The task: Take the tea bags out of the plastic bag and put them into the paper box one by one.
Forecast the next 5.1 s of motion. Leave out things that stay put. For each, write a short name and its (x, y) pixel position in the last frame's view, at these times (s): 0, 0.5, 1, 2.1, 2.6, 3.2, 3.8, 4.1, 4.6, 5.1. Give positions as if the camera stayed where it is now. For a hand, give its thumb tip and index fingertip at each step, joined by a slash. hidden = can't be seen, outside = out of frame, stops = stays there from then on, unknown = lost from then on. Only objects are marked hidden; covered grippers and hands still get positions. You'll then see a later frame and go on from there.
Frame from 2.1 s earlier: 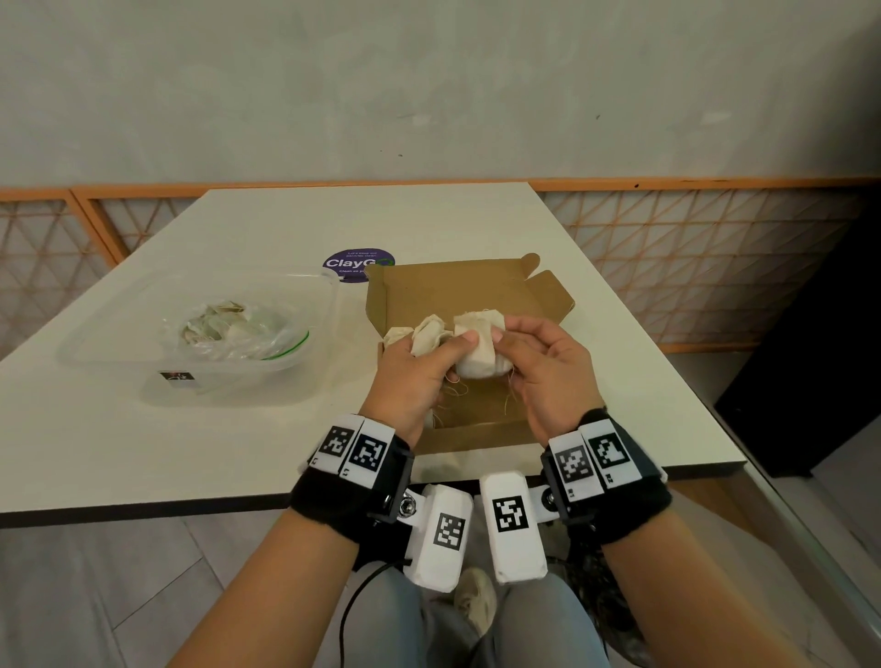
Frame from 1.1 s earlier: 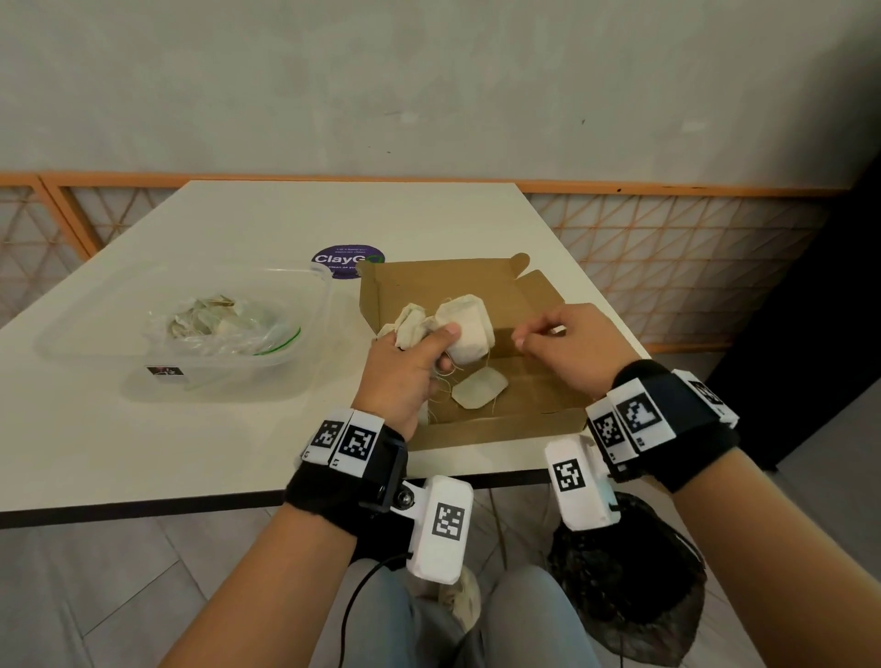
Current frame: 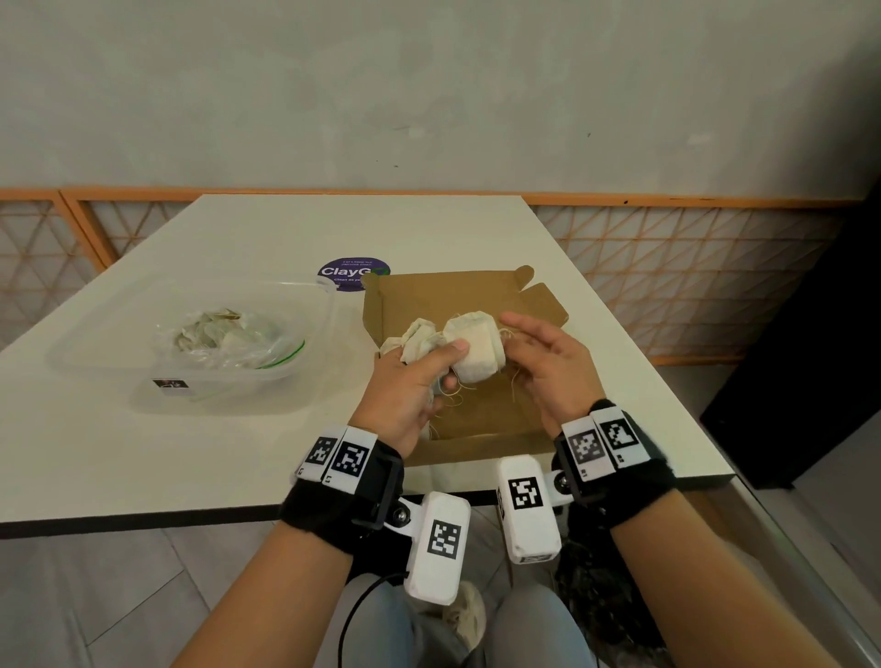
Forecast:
white tea bag: (475, 346) (474, 349) (473, 348) (479, 362) (455, 388) (439, 372) (440, 367) (439, 364) hidden hidden
bunch of white tea bags: (420, 342) (418, 343) (419, 340) (403, 339) (323, 349) (328, 353) (332, 353) (333, 351) (409, 359) (422, 348)
left hand: (463, 340)/(457, 335) (462, 344)/(456, 345) (465, 337)/(460, 337) (450, 342)/(442, 341) (359, 331)/(359, 324) (366, 340)/(365, 340) (369, 339)/(368, 341) (370, 336)/(370, 340) (400, 329)/(427, 325) (410, 325)/(446, 325)
right hand: (496, 343)/(498, 320) (488, 350)/(485, 341) (481, 360)/(486, 339) (464, 330)/(463, 325) (434, 365)/(433, 361) (421, 349)/(424, 342) (445, 360)/(439, 338) (441, 350)/(447, 336) (427, 372)/(436, 358) (423, 386)/(439, 351)

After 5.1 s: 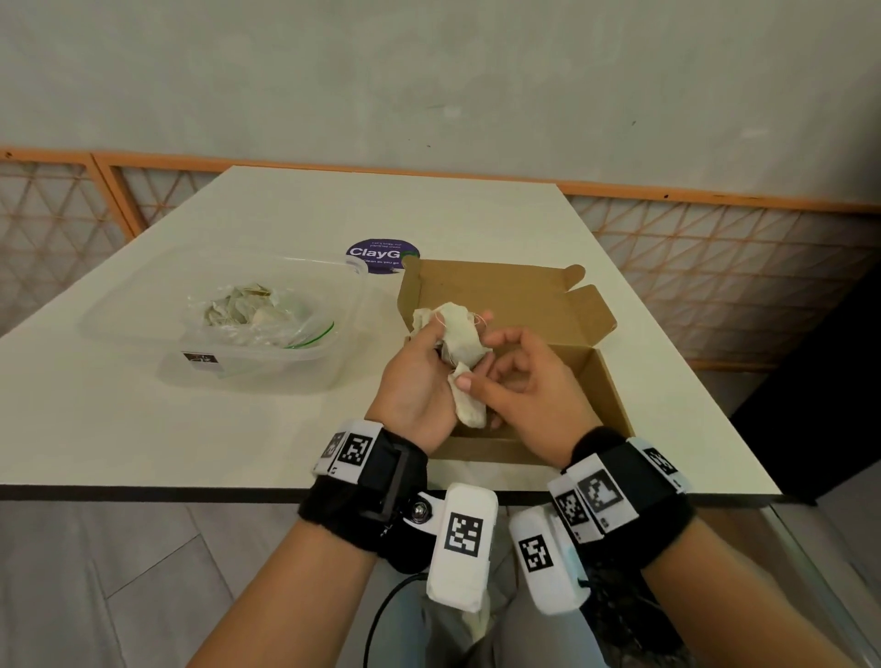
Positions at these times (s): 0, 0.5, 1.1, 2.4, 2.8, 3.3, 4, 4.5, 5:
white tea bag: (468, 397) (510, 347) (550, 339) (516, 350) (532, 349) (540, 347) (500, 352) (507, 339) (528, 331)
left hand: (447, 314)/(483, 316) (478, 331)/(480, 317) (447, 313)/(460, 309) (498, 332)/(497, 331) (498, 331)/(490, 331) (511, 335)/(493, 340) (495, 322)/(489, 331) (501, 331)/(488, 337) (482, 324)/(486, 328)
right hand: (458, 379)/(476, 344) (530, 342)/(533, 292) (565, 324)/(576, 300) (523, 327)/(528, 319) (527, 326)/(544, 349) (524, 325)/(536, 336) (501, 352)/(495, 332) (516, 334)/(496, 328) (534, 322)/(522, 318)

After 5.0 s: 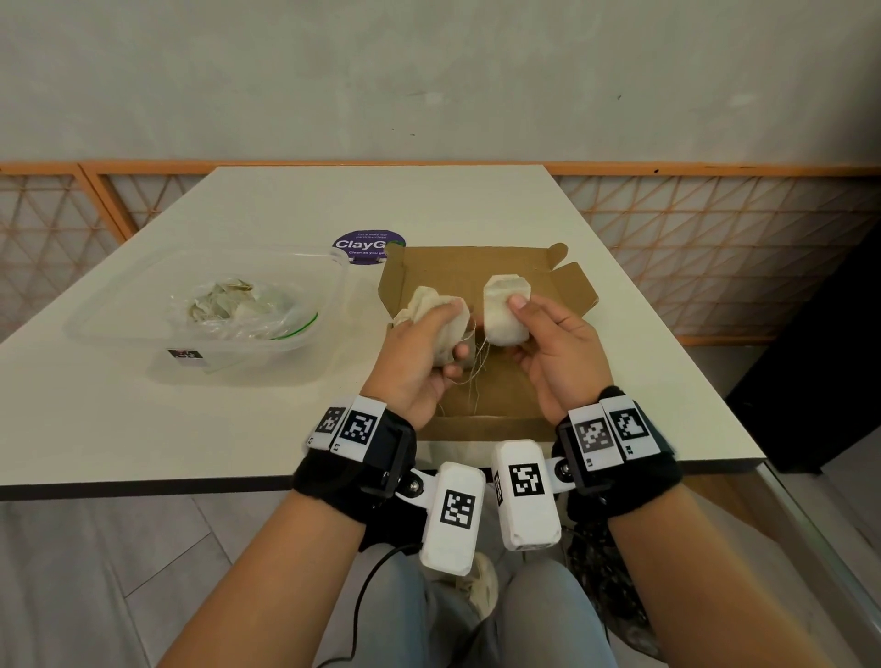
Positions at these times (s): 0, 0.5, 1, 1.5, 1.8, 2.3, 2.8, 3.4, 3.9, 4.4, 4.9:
bunch of white tea bags: (438, 320) (431, 308) (446, 330) (445, 330) (438, 327) (431, 328) (436, 318) (442, 319) (503, 353) stops
white tea bag: (505, 310) (465, 348) (488, 325) (494, 323) (488, 330) (460, 361) (453, 364) (497, 360) hidden hidden hidden
left hand: (459, 305)/(464, 309) (450, 295)/(472, 298) (467, 298)/(476, 308) (479, 300)/(480, 311) (478, 313)/(472, 319) (431, 303)/(470, 302) (424, 290)/(470, 278) (458, 299)/(478, 284) (482, 328)/(487, 305) (481, 319)/(490, 314) (490, 314)/(499, 335)
right hand: (510, 301)/(499, 297) (469, 335)/(463, 325) (493, 314)/(486, 309) (496, 309)/(495, 304) (487, 315)/(482, 308) (455, 353)/(453, 342) (451, 353)/(448, 333) (489, 345)/(492, 346) (528, 341)/(527, 349) (520, 327)/(516, 333) (510, 333)/(512, 334)

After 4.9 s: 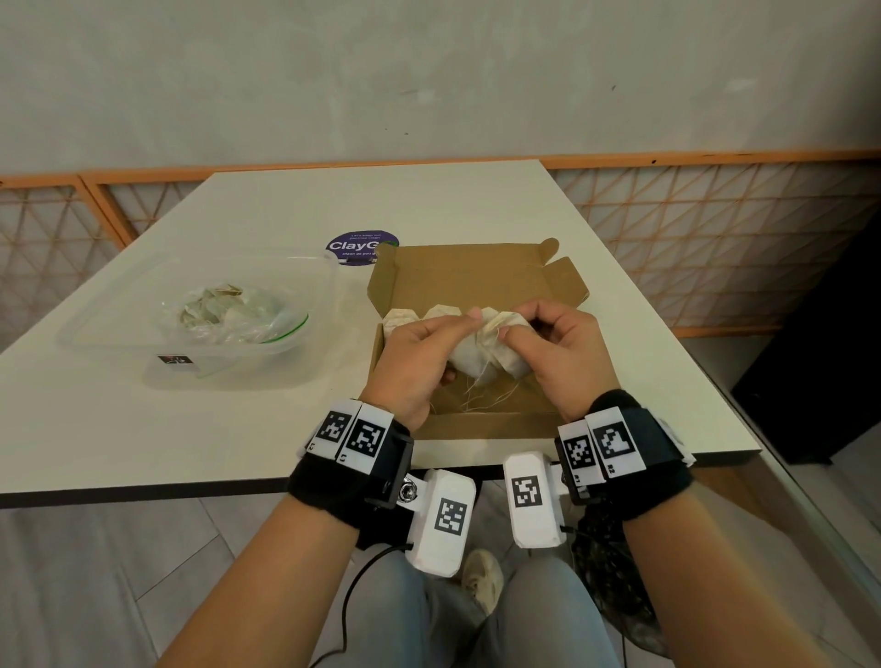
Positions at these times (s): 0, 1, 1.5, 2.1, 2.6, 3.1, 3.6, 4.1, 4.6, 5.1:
bunch of white tea bags: (489, 344) (512, 326) (518, 334) (503, 349) (489, 337) (496, 335) (496, 337) (460, 350) (448, 362) (436, 368)
left hand: (477, 312)/(486, 332) (495, 359)/(501, 335) (482, 334)/(487, 334) (482, 324)/(495, 329) (462, 310)/(465, 304) (474, 316)/(484, 310) (487, 324)/(492, 318) (390, 357)/(383, 314) (385, 363)/(382, 324) (383, 365)/(382, 325)
right hand: (497, 330)/(498, 331) (525, 304)/(524, 304) (538, 311)/(539, 317) (502, 327)/(506, 334) (497, 326)/(497, 314) (495, 319)/(503, 317) (486, 329)/(485, 309) (465, 345)/(470, 332) (452, 364)/(459, 350) (447, 383)/(454, 393)

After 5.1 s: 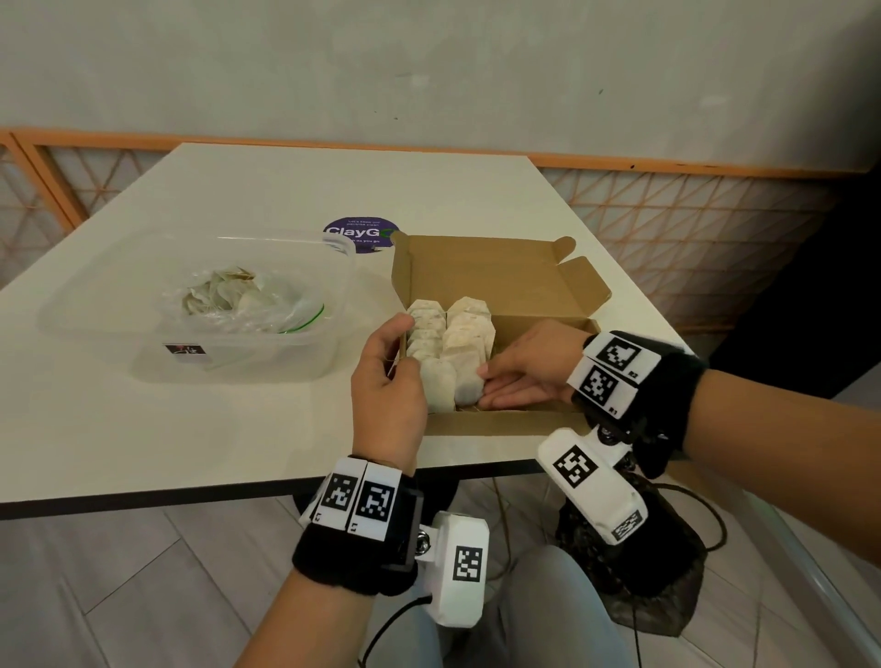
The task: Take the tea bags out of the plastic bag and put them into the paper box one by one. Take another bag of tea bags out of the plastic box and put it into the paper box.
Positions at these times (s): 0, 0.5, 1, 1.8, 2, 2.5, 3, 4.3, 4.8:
left hand: (412, 358)/(413, 317) (411, 359)/(414, 318) (410, 363)/(416, 321) (410, 362)/(416, 320) (409, 365)/(415, 321) (413, 363)/(411, 320) (416, 358)/(407, 320) (315, 251)/(311, 228) (211, 245)/(197, 261)
right hand: (479, 377)/(483, 387) (495, 356)/(502, 337) (479, 358)/(479, 355) (502, 373)/(479, 361) (508, 353)/(493, 358) (483, 337)/(476, 333) (481, 321)/(480, 321) (398, 314)/(385, 308) (233, 311)/(260, 302)

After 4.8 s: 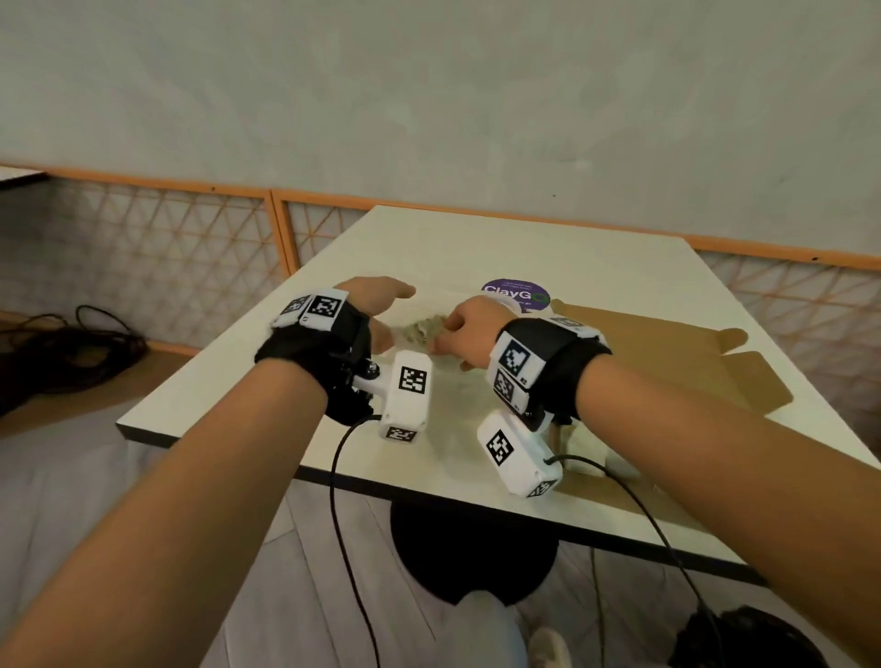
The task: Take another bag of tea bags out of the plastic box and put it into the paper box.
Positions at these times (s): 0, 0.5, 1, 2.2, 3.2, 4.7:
clear zip bag of tea bags: (421, 335) (438, 344) (451, 345) (440, 352) (466, 346) (466, 346)
clump of greenish tea bags: hidden hidden (466, 327) (454, 298) (417, 296) (398, 315)
left hand: (419, 293)/(401, 302) (419, 311)/(420, 317) (440, 328)/(439, 328) (435, 334)/(428, 324) (442, 270)/(450, 276) (402, 282)/(406, 269)
right hand: (426, 346)/(443, 342) (445, 358)/(459, 347) (473, 329)/(460, 311) (454, 289)/(449, 262) (452, 291)/(440, 244) (601, 327)/(592, 316)

